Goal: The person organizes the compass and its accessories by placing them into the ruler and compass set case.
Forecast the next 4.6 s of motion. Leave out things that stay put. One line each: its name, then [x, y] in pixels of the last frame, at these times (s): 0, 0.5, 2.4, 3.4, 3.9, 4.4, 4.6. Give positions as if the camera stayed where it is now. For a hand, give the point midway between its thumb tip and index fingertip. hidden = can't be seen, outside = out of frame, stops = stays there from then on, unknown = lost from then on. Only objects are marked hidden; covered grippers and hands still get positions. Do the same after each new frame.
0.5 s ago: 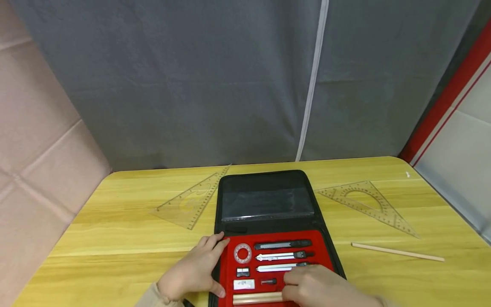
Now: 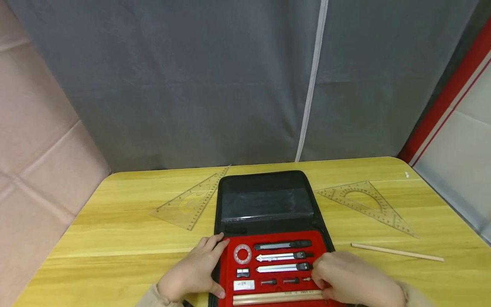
wooden pencil: [397, 252] [397, 252] [386, 242] [315, 270] [300, 285] [285, 300] [280, 303]
right hand: [324, 298] [325, 292] [410, 247] [337, 273] unknown

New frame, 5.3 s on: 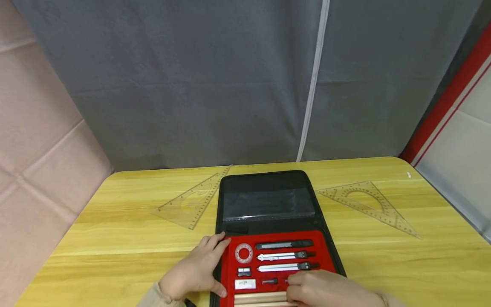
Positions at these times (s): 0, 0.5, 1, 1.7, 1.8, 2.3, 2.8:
right hand: outside [319, 303] outside outside [318, 306] [317, 281] [316, 209]

